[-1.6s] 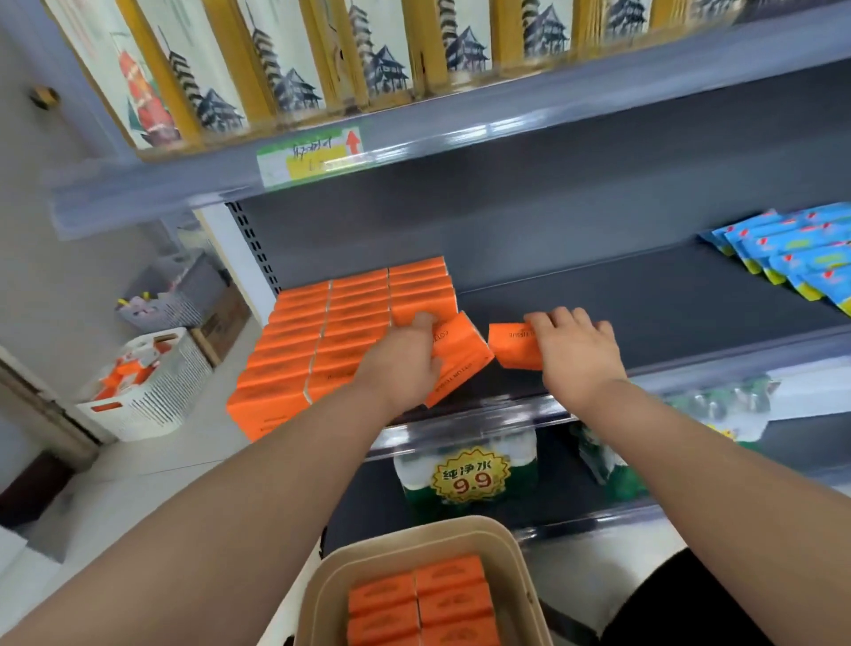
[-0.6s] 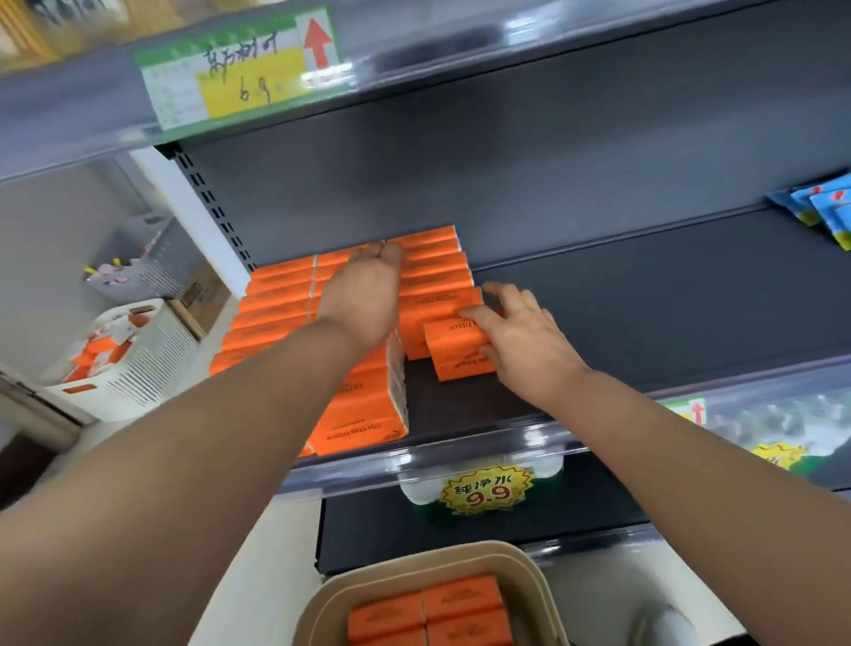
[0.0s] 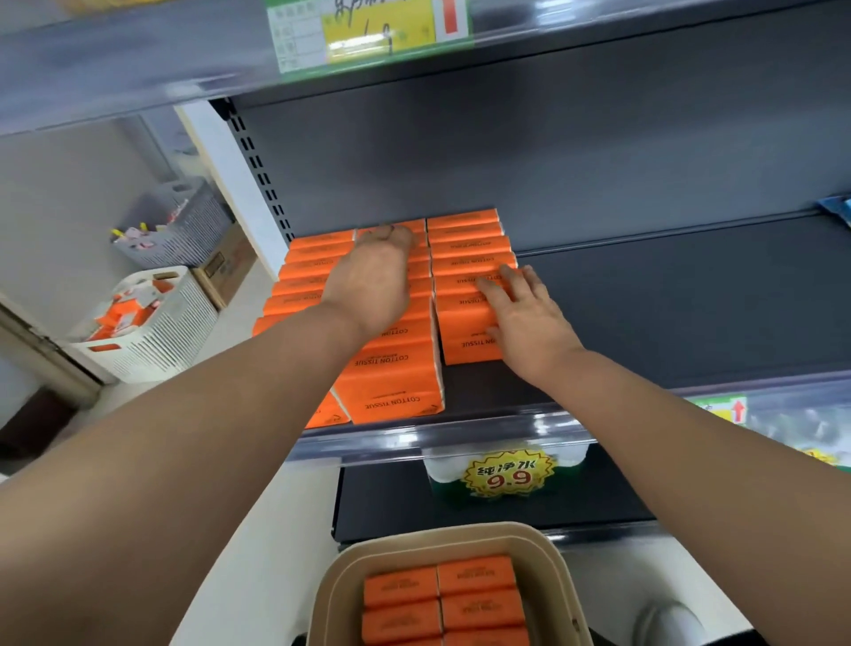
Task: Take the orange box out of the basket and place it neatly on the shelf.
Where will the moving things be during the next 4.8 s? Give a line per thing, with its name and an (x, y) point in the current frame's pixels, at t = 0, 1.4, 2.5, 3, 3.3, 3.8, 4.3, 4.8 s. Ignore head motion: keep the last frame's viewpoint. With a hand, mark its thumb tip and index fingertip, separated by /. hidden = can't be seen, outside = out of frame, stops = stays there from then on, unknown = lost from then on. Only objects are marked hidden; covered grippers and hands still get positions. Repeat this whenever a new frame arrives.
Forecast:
orange tissue pack: (473, 329) (490, 304) (490, 304) (490, 304) (490, 304) hidden hidden hidden
orange tissue pack: hidden outside (444, 614) (528, 383) (515, 341) (491, 325) (482, 310) (482, 310)
orange tissue pack: hidden outside (516, 580) (633, 411) (622, 375) (521, 373) (485, 369) (494, 370)
left hand: (388, 273)/(406, 236) outside/(397, 634) (426, 642)/(425, 604) (505, 392)/(511, 344) (492, 329)/(510, 297) (473, 336)/(480, 304) (398, 301)/(424, 282) (396, 316)/(423, 298)
right hand: (497, 324)/(481, 270) outside/(479, 637) (539, 604)/(521, 542) (683, 435)/(650, 365) (680, 382)/(630, 317) (559, 371)/(525, 323) (526, 380)/(482, 311) (508, 375)/(475, 302)

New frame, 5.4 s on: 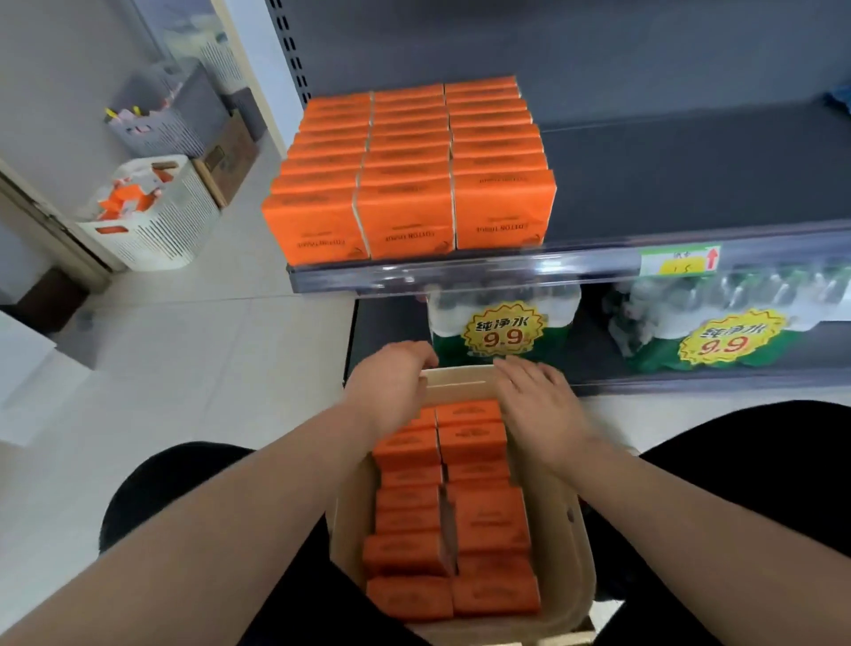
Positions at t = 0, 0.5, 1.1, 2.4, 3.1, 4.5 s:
orange tissue pack: (407, 446) (407, 446) (419, 451) (614, 132) (565, 95) (558, 76)
orange tissue pack: (473, 441) (473, 441) (486, 453) (673, 140) (601, 145) (557, 112)
left hand: (421, 372)/(436, 357) (396, 439)/(406, 429) (408, 441)/(411, 433) (615, 101)/(599, 86) (558, 78)/(571, 58) (513, 42)/(528, 31)
right hand: (506, 413)/(485, 373) (484, 444)/(468, 420) (497, 453)/(484, 432) (710, 143)/(723, 107) (641, 123)/(621, 87) (596, 122)/(589, 64)

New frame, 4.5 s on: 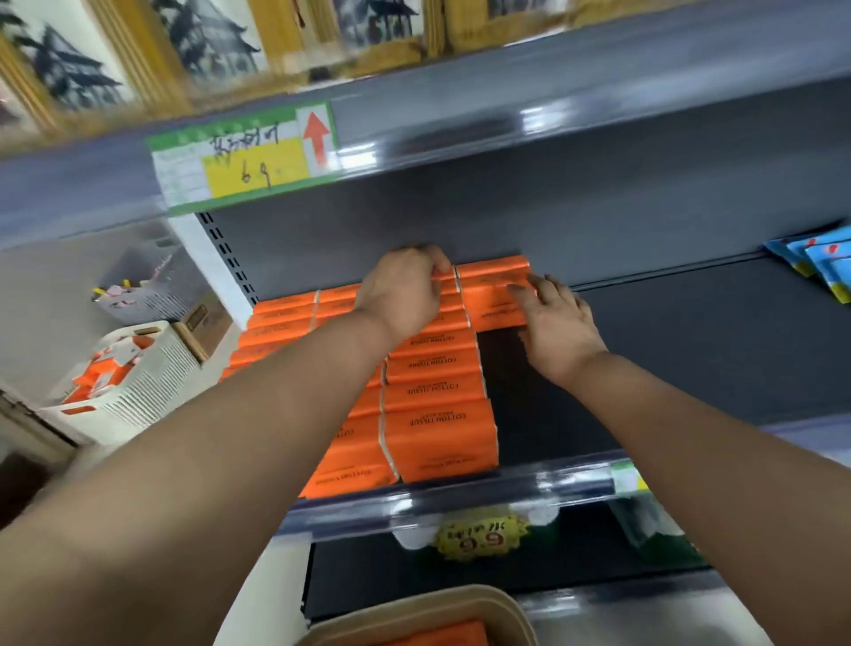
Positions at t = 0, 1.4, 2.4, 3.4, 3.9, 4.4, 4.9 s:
orange tissue pack: outside outside outside (561, 623) (564, 645) (586, 609) (589, 439)
orange tissue pack: (488, 626) (488, 626) (488, 626) (627, 635) (654, 631) (648, 586) (669, 398)
beige plastic basket: (419, 629) outside outside outside stops
left hand: (430, 276)/(445, 262) outside outside outside/(589, 617) outside/(584, 625) outside/(625, 630) (639, 481)/(616, 442)
right hand: (533, 326)/(514, 275) outside/(548, 629) outside/(713, 640) outside/(678, 625) (738, 637)/(708, 599) (775, 642)/(726, 590) (826, 454)/(788, 388)

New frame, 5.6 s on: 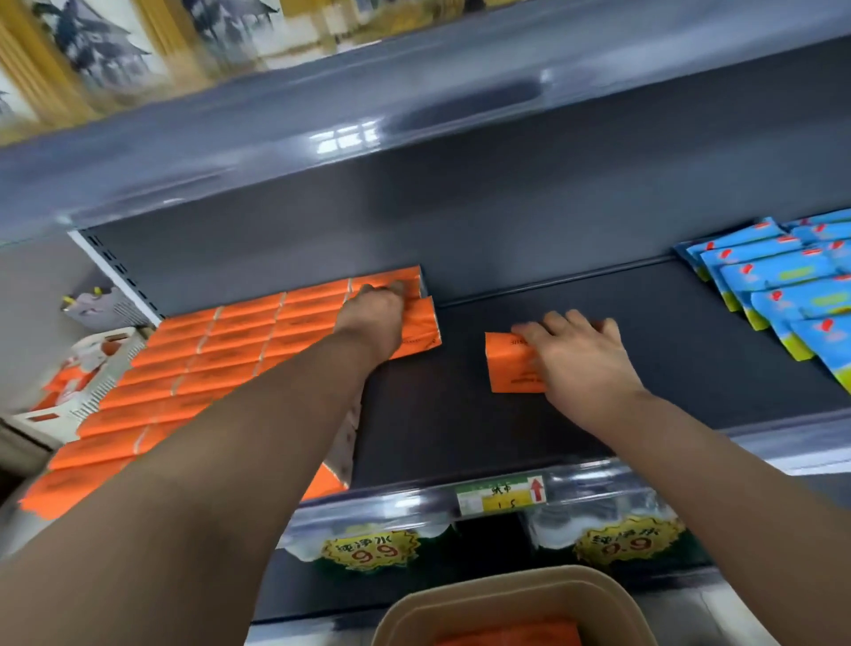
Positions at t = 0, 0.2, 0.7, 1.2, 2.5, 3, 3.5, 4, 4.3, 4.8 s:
orange tissue pack: (411, 328) (409, 329) (378, 309) (378, 309) (378, 309) hidden hidden hidden hidden hidden
orange tissue pack: (519, 362) (511, 361) (402, 347) (384, 349) (392, 344) stops
orange tissue pack: outside outside outside outside outside outside outside outside outside (449, 643)
orange tissue pack: outside outside outside outside outside outside outside outside outside (551, 609)
left hand: (382, 321)/(394, 294) (375, 315)/(388, 290) (292, 323)/(307, 287) (294, 322)/(313, 292) outside outside outside outside outside outside/(411, 601)
right hand: (549, 364)/(514, 312) (533, 358)/(503, 310) (417, 342)/(387, 302) (394, 346)/(368, 307) outside outside outside outside outside (579, 628)/(564, 551)

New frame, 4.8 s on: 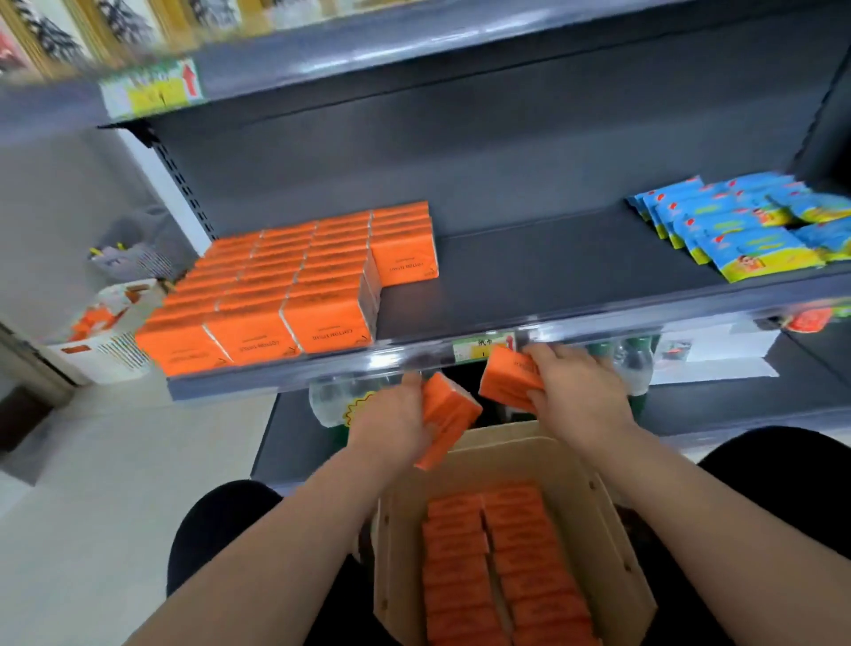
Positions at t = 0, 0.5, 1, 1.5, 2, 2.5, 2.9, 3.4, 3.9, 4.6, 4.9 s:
orange tissue pack: (445, 417) (435, 273) (419, 265) (398, 250) (398, 250) (398, 250) (398, 250) hidden hidden hidden hidden
orange tissue pack: (513, 380) (517, 266) (487, 269) (408, 275) (397, 285) (403, 278) stops
orange tissue pack: hidden hidden hidden hidden hidden outside outside (468, 630) (476, 627) (436, 386) (440, 307)
orange tissue pack: hidden hidden hidden hidden hidden outside outside (533, 614) (517, 562) (505, 384) (508, 306)
left hand: (436, 417)/(422, 385) (415, 266)/(417, 235) (394, 253)/(404, 234) (329, 247)/(334, 220) (329, 250)/(338, 225) (421, 373)/(430, 348) (461, 581)/(464, 570) outside/(464, 614) (467, 643)/(468, 617) (411, 388)/(410, 361) (413, 306)/(417, 275)
right hand: (529, 386)/(523, 345) (540, 270)/(525, 229) (509, 266)/(489, 230) (429, 269)/(406, 240) (415, 282)/(394, 242) (488, 415)/(469, 374) (542, 592)/(523, 547) (543, 627)/(524, 598) (536, 566)/(518, 541) (531, 389)/(509, 348) (535, 316)/(510, 270)

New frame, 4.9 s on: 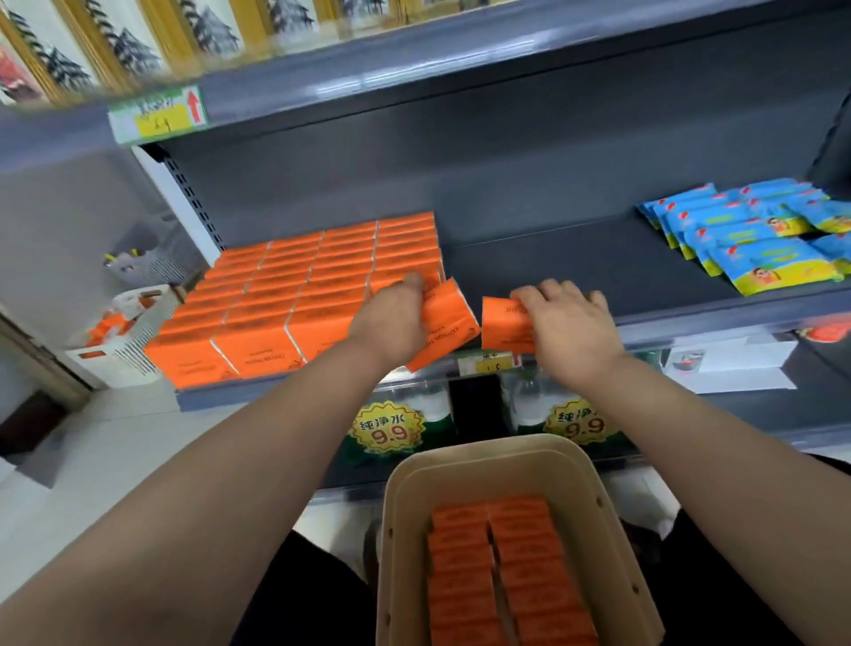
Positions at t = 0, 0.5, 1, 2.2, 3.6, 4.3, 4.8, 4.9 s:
orange tissue pack: (444, 322) (422, 309) (406, 280) (406, 280) hidden hidden hidden hidden
orange tissue pack: (512, 325) (480, 304) (399, 319) (409, 334) stops
orange tissue pack: hidden hidden hidden (447, 571) (463, 535) (468, 540) stops
orange tissue pack: hidden hidden hidden (517, 559) (511, 532) (517, 537) (526, 545) (525, 544)
left hand: (416, 323)/(420, 292) (401, 294)/(408, 267) (344, 294)/(342, 270) (424, 425)/(438, 400) (463, 555)/(471, 545) (461, 550)/(467, 541) (463, 537)/(466, 548) (466, 535)/(469, 546)
right hand: (540, 334)/(515, 287) (507, 302)/(477, 266) (421, 312)/(400, 287) (520, 440)/(497, 396) (530, 536)/(525, 543) (544, 571)/(531, 556) (549, 565)/(542, 556) (552, 567)/(544, 558)

